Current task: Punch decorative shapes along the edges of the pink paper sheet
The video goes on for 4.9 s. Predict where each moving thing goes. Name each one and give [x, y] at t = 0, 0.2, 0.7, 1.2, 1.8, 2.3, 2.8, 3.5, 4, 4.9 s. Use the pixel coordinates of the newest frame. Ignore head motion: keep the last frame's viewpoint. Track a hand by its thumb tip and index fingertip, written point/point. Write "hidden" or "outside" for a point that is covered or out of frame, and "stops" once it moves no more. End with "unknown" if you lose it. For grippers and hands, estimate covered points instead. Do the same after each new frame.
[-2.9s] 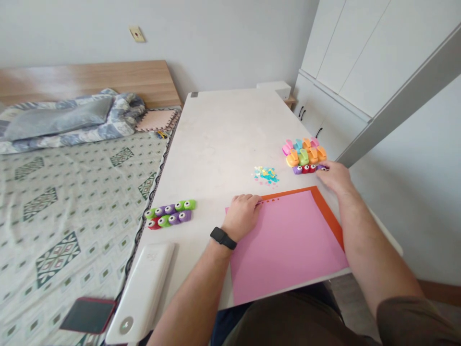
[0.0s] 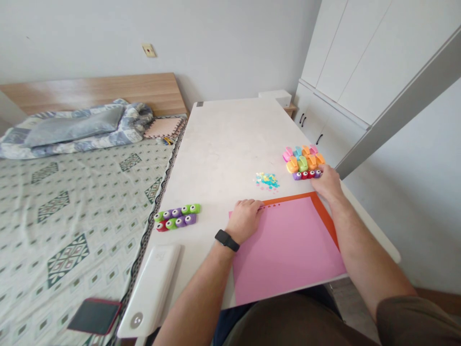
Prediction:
right hand: [313, 179]/[316, 167] [312, 178]/[319, 165] [306, 175]/[307, 169] [306, 175]/[305, 171] [303, 176]/[305, 170] [299, 176]/[301, 172] [306, 176]/[306, 170] [307, 174]/[306, 172] [307, 174]/[307, 171] [228, 205]/[222, 193]

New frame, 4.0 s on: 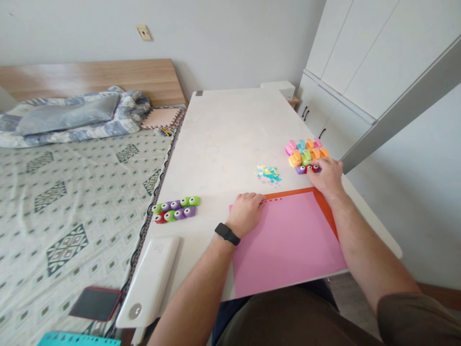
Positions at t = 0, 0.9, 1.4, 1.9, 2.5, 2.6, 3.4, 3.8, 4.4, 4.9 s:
small green craft punch: [194, 201] [194, 201] [195, 199] [217, 182] [289, 190] [289, 189] [289, 190] [289, 196] stops
right hand: [310, 168]/[310, 165] [228, 198]/[223, 185] [189, 204]/[192, 201] [216, 184]/[217, 181] [291, 197]/[283, 186] [291, 197]/[283, 186] [291, 199]/[282, 188] [291, 203]/[281, 193] [291, 206]/[280, 197] [291, 206]/[282, 200]

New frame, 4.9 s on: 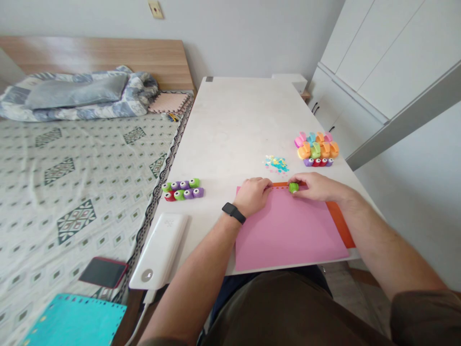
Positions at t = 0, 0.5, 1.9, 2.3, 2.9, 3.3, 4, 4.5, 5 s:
left hand: [270, 188]/[272, 189] [270, 188]/[272, 189] [283, 189]/[286, 186] [283, 187]/[288, 183] [283, 187]/[288, 182] [283, 187]/[288, 182] [284, 188]/[288, 184] [299, 200]/[293, 185] [299, 196]/[289, 188]

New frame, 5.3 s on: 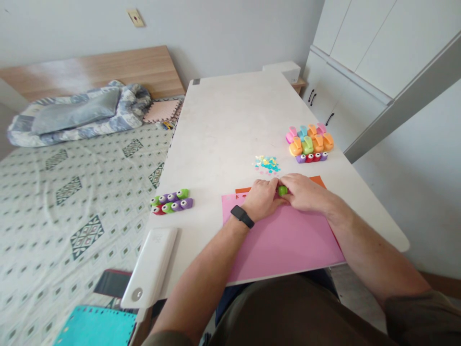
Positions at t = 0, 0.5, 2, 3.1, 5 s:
small green craft punch: [282, 190] [282, 190] [284, 168] [335, 146] [329, 157]
left hand: [290, 200]/[280, 190] [289, 201]/[281, 189] [272, 195]/[274, 194] [272, 195]/[273, 194] unknown
right hand: [284, 194]/[283, 193] [283, 195]/[280, 192] [286, 166]/[281, 165] [339, 143]/[340, 140] [204, 194]/[202, 181]

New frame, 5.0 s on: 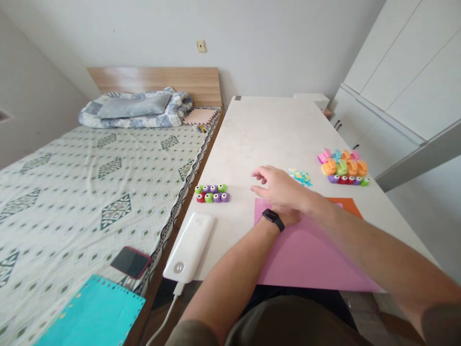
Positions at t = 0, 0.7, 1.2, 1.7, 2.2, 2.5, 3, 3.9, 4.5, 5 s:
small purple craft punch: [225, 197] [231, 191] [314, 179] [318, 196] [319, 194] [318, 197] [317, 199] stops
right hand: [253, 188]/[252, 177] [229, 193]/[230, 191] [314, 187]/[312, 172] [321, 202]/[312, 191] [322, 200]/[314, 188] [322, 203]/[313, 191] [319, 205]/[309, 193] [319, 207]/[313, 200] stops

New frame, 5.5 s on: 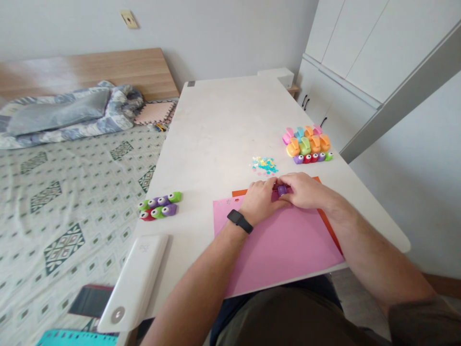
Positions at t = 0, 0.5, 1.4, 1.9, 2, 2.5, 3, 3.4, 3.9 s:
small purple craft punch: [282, 190] [283, 189] [285, 170] stops
left hand: [289, 202]/[280, 186] [289, 200]/[280, 188] [275, 198]/[272, 186] stops
right hand: [283, 196]/[277, 192] [283, 196]/[278, 192] [282, 171]/[280, 169] [285, 163]/[280, 171] [284, 164]/[279, 171] [279, 170]/[277, 171] [280, 168]/[277, 169] stops

